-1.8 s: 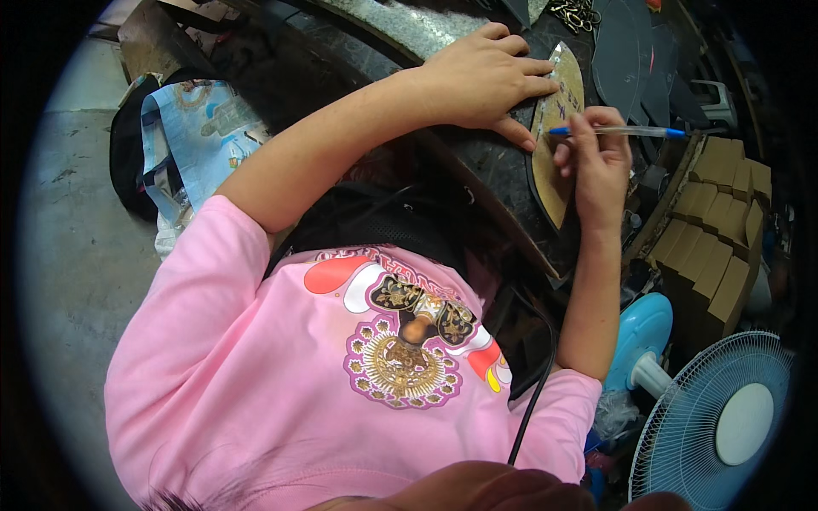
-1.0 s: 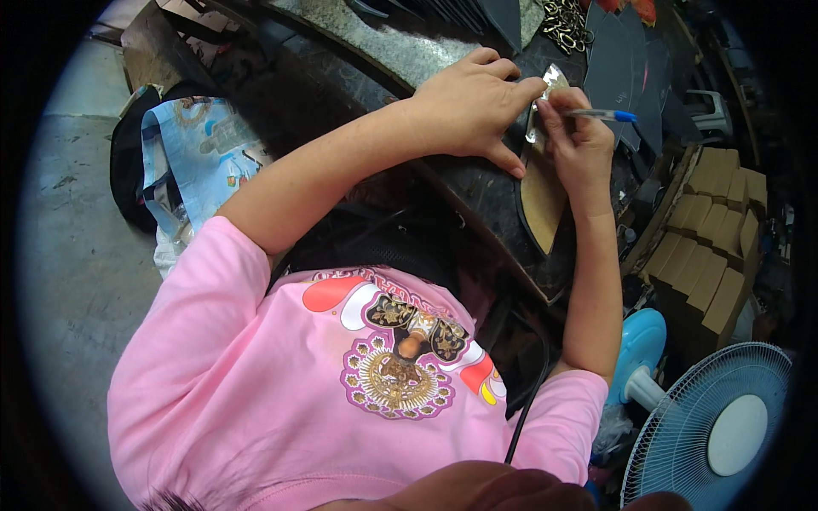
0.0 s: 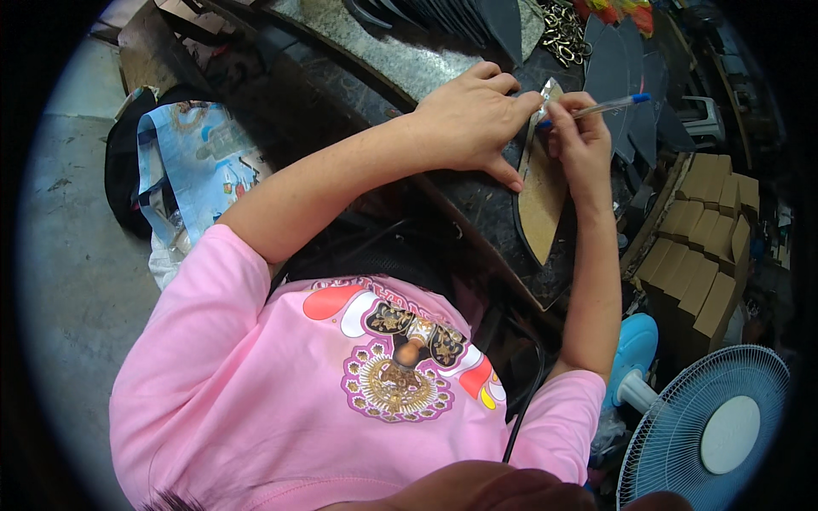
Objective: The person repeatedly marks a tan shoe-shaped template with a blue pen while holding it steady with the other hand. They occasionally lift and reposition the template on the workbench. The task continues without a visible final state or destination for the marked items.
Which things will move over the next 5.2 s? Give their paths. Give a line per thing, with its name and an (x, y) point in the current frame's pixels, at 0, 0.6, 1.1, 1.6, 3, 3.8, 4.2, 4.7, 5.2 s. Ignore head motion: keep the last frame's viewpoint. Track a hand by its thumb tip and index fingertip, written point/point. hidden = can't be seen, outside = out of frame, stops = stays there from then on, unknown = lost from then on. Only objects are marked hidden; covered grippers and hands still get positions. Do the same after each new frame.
blue-capped ballpoint pen: (594, 110) (593, 92) (610, 83) (659, 130) (642, 204) (565, 145) (561, 149) (557, 151) (555, 147)
tan leaf-shaped template: (542, 179) (543, 177) (544, 173) (544, 169) (607, 169) (552, 145) stops
dark gray leather piece: (516, 217) (517, 217) (517, 217) (519, 220) (616, 97) stops
dark gray leather piece: hidden hidden hidden hidden (540, 89) (523, 187) stops
left hand: (510, 178)/(535, 100) (510, 179)/(533, 101) (511, 182)/(537, 104) (510, 181)/(535, 100) (523, 191)/(536, 186) (526, 136)/(543, 98) (523, 147)/(546, 98) (519, 153)/(543, 114) (518, 151)/(541, 111)
right hand: (549, 104)/(551, 107) (554, 85)/(558, 88) (575, 68)/(577, 69) (621, 113)/(611, 107) (613, 187)/(607, 174) (556, 159)/(573, 131) (555, 168)/(565, 138) (558, 171)/(561, 144) (561, 169)/(560, 150)

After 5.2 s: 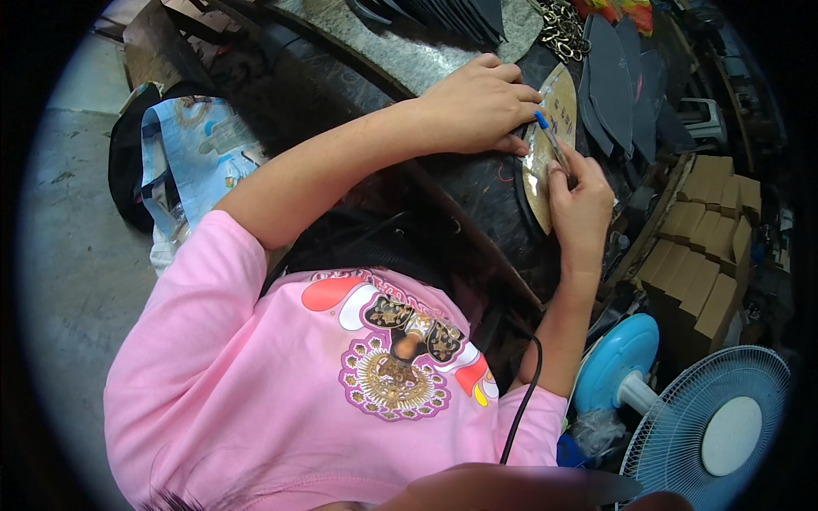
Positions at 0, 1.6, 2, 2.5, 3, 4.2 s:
blue-capped ballpoint pen: (553, 143) (574, 139) (590, 98) (606, 84) (613, 83) (645, 113)
left hand: (517, 148)/(540, 108) (520, 145)/(551, 89) (519, 141)/(543, 93) (516, 145)/(540, 100) (518, 146)/(542, 117) (521, 145)/(540, 115)
right hand: (559, 165)/(558, 147) (538, 121)/(544, 112) (556, 95)/(556, 94) (575, 75)/(572, 75) (573, 66)/(571, 67) (615, 99)/(616, 87)

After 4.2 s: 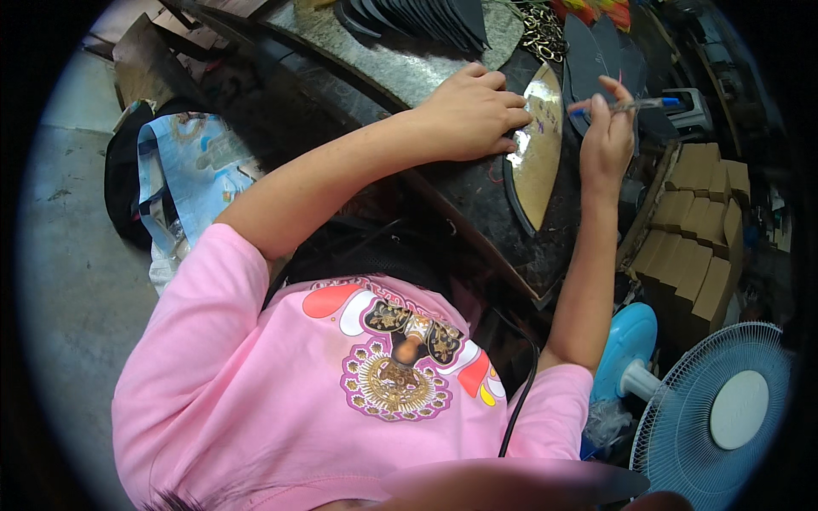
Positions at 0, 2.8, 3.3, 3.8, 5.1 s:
blue-capped ballpoint pen: (625, 106) (523, 113) (523, 107) (534, 104) hidden
tan leaf-shaped template: (537, 148) (589, 74) (589, 74) (589, 74) (598, 70)
right hand: (596, 96)/(596, 83) (538, 132)/(543, 126) (541, 128)/(546, 123) (549, 129)/(553, 123) (577, 99)/(616, 84)

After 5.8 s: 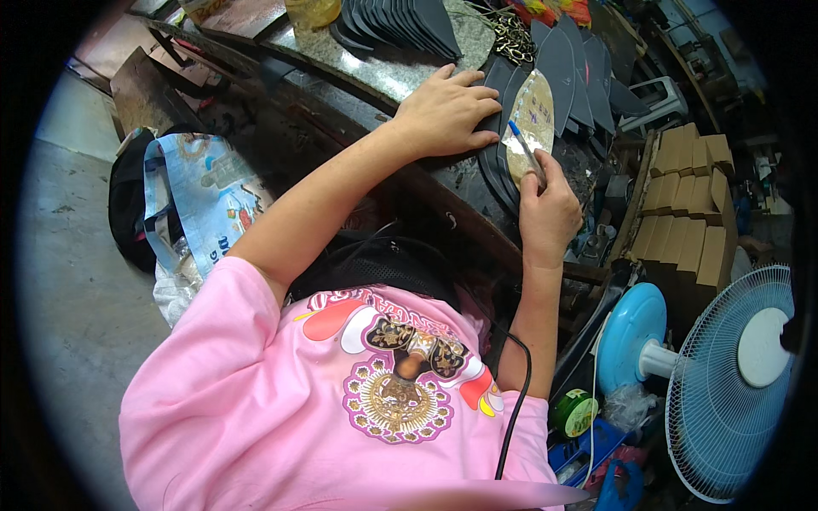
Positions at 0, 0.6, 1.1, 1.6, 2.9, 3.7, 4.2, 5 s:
blue-capped ballpoint pen: (527, 151) (539, 162) (529, 161) (538, 166) (533, 172) (534, 171) (529, 175) (539, 142)
dark gray leather piece: (506, 160) (511, 165) (501, 136) (504, 178) (502, 175) (502, 178) (502, 178) (506, 184)
dark gray leather piece: (489, 160) (497, 178) (452, 63) (466, 39) stops
left hand: (493, 138)/(495, 104) (504, 140)/(517, 109) (434, 16)/(446, 5) (496, 140)/(503, 122) (502, 151)/(503, 116) stops
right hand: (534, 174)/(539, 151) (515, 186)/(547, 168) (511, 183)/(539, 167) (527, 196)/(541, 171) (523, 196)/(538, 176) (524, 197)/(538, 175) (533, 193)/(537, 176) (507, 143)/(514, 141)

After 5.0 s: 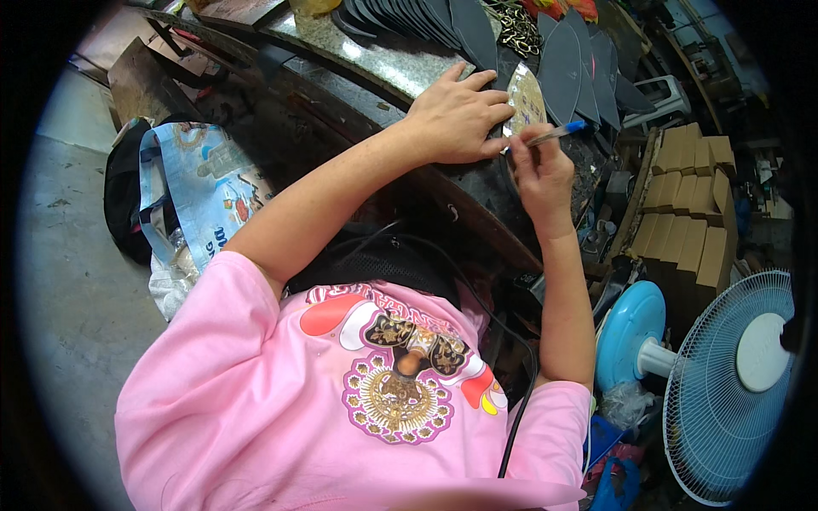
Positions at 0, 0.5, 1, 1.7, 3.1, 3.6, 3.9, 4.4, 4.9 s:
blue-capped ballpoint pen: (544, 135) (564, 121) (547, 115) (544, 87) (573, 69) (577, 73) (581, 76) (579, 72) (593, 69)
tan leaf-shaped template: (525, 118) (523, 130) (522, 129) (521, 141) stops
left hand: (503, 141)/(508, 105) (497, 145)/(510, 103) (499, 142)/(508, 87) (499, 143)/(502, 90) (500, 146)/(506, 107) stops
right hand: (512, 135)/(518, 133) (524, 121)/(526, 120) (516, 117)/(519, 115) (517, 89)/(519, 88) (548, 59)/(550, 60) (551, 59)/(554, 60) (559, 61)/(558, 64) (555, 59)/(554, 61) (565, 56)/(566, 58)

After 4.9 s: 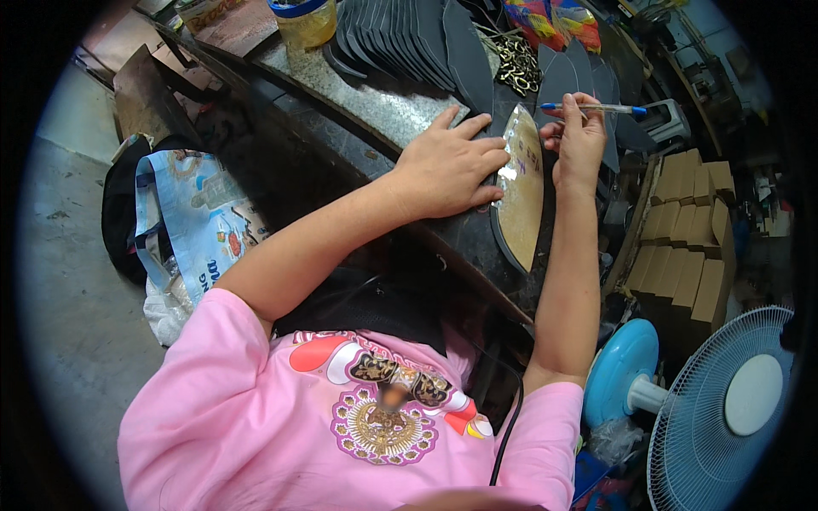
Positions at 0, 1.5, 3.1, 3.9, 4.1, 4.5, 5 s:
blue-capped ballpoint pen: (593, 107) (593, 108) (557, 149) (548, 135) (570, 134) (527, 167) (503, 179)
tan leaf-shaped template: (519, 187) (520, 187) (556, 115) (555, 112) (562, 130) (510, 165) (505, 168)
dark gray leather piece: (496, 224) (494, 228) (603, 108) stops
dark gray leather piece: (468, 59) (468, 59) (456, 50) (493, 175) (496, 174) (486, 210) (482, 215)
left hand: (498, 192)/(504, 152) (495, 193)/(509, 153) (474, 130)/(498, 104) (465, 169)/(481, 138) (471, 174)/(482, 141) (474, 166)/(487, 135) (484, 178)/(492, 123)
right hand: (565, 94)/(566, 96) (568, 110)/(566, 109) (554, 156)/(565, 136) (555, 143)/(574, 124) (566, 144)/(592, 119) (515, 181)/(526, 152) (504, 192)/(518, 162)

